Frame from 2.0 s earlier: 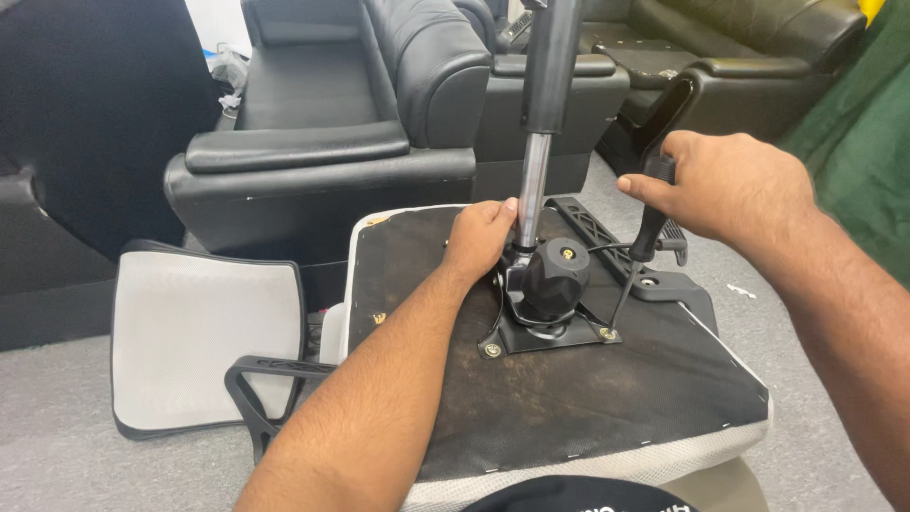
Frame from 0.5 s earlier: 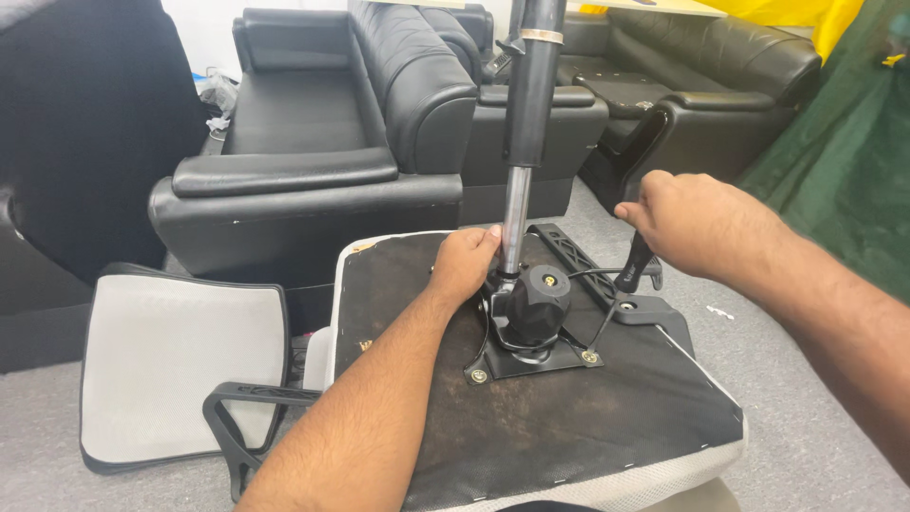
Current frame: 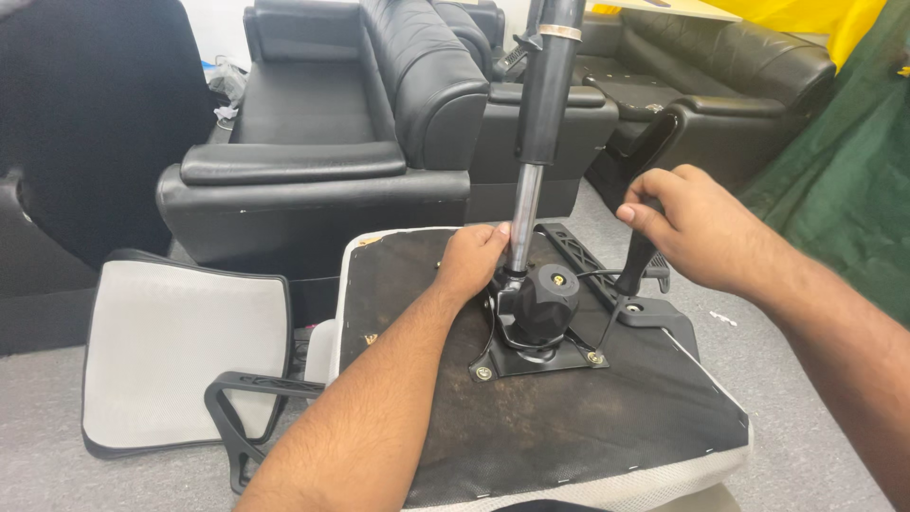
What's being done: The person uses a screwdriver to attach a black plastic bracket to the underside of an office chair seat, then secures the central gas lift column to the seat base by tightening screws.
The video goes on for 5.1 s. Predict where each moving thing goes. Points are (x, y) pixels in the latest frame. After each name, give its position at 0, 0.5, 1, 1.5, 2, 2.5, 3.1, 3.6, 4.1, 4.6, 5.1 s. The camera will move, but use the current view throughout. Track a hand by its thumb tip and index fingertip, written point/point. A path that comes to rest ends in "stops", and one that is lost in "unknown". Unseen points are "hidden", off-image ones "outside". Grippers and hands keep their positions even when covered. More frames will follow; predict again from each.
right hand: (627, 217)/(632, 205) (630, 223)/(643, 187) (612, 233)/(637, 185) (612, 234)/(639, 188) (617, 235)/(643, 187) (613, 237)/(640, 188) (631, 236)/(645, 193) (661, 217)/(673, 193) (645, 222)/(659, 196) (615, 222)/(641, 198) (629, 222)/(639, 191)

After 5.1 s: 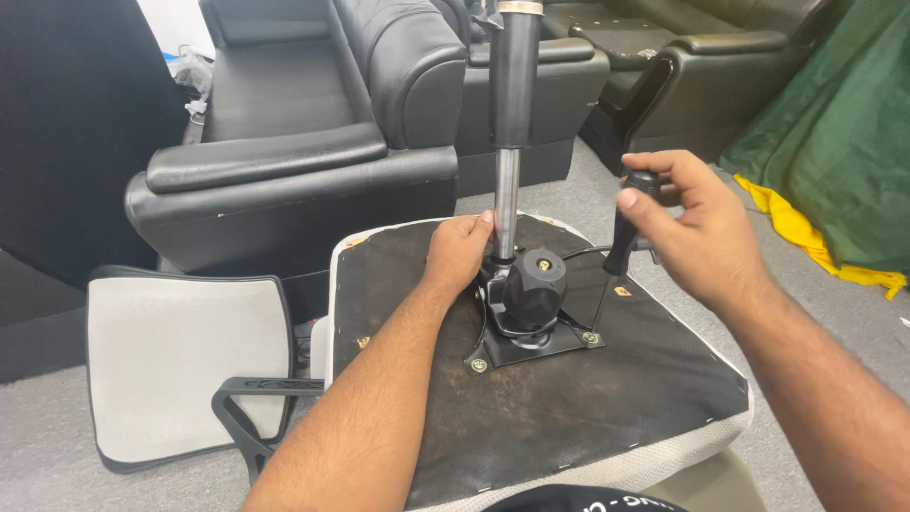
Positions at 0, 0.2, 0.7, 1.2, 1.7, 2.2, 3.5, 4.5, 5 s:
black-handled screwdriver: (620, 253) (633, 258) (626, 255) (627, 252) (631, 258) (632, 254) (633, 255) (659, 221) (639, 257)
left hand: (489, 215)/(494, 237) (490, 216)/(494, 238) (490, 216)/(492, 239) (490, 215)/(496, 238) (490, 217)/(493, 239) (490, 215)/(494, 239) (491, 215)/(496, 236) (672, 249)/(661, 254) (601, 358)/(577, 311)
right hand: (620, 204)/(630, 168) (642, 204)/(653, 173) (634, 199)/(644, 166) (648, 192)/(660, 155) (660, 198)/(670, 157) (658, 193)/(654, 162) (655, 191)/(659, 160) (681, 189)/(681, 162) (667, 207)/(674, 177)

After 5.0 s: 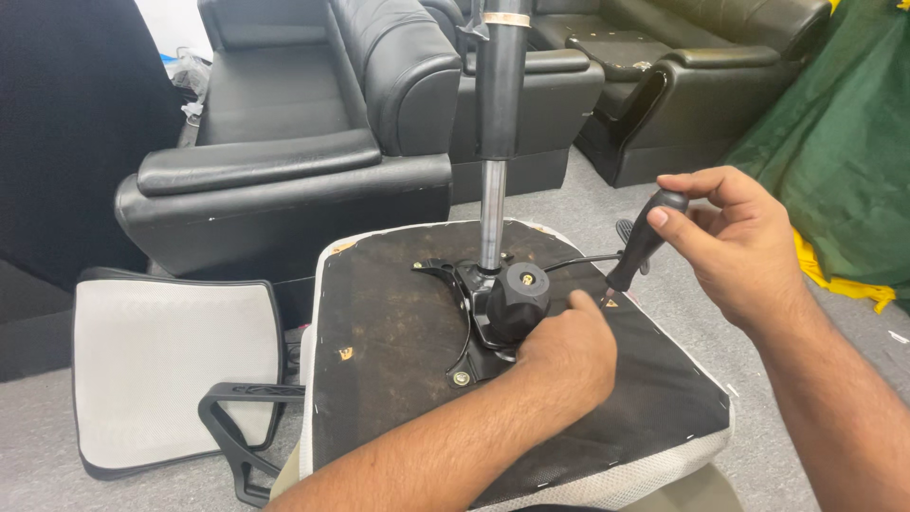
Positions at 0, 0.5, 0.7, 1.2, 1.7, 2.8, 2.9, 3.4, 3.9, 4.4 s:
black-handled screwdriver: (628, 266) (629, 265) (624, 268) (706, 240) (651, 305) (646, 317) stops
left hand: (588, 365)/(566, 318) (580, 372)/(566, 335) (581, 380)/(567, 340) (586, 379)/(579, 361) (591, 391)/(596, 361) (591, 394)/(593, 346) (590, 398)/(590, 360) (592, 391)/(596, 352) (585, 400)/(587, 347) (582, 403)/(583, 348)
right hand: (657, 217)/(665, 187) (652, 211)/(657, 184) (665, 207)/(656, 172) (715, 176)/(719, 152) (640, 257)/(622, 264) (631, 264)/(617, 258) stops

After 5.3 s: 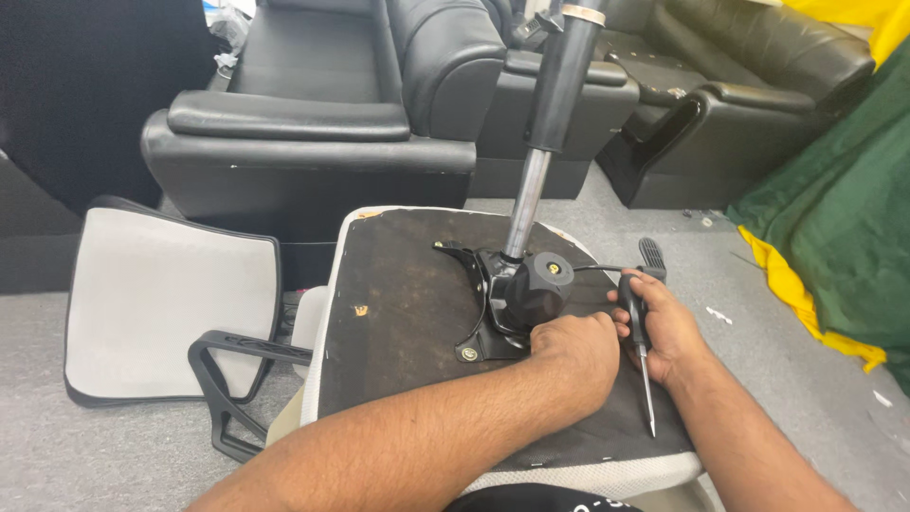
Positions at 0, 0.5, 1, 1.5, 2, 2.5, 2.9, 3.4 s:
left hand: (573, 393)/(578, 347) (575, 390)/(581, 346) (571, 393)/(574, 365) (574, 396)/(581, 368) (574, 397)/(584, 368) (575, 395)/(585, 367) (573, 402)/(579, 379) (579, 402)/(588, 351)

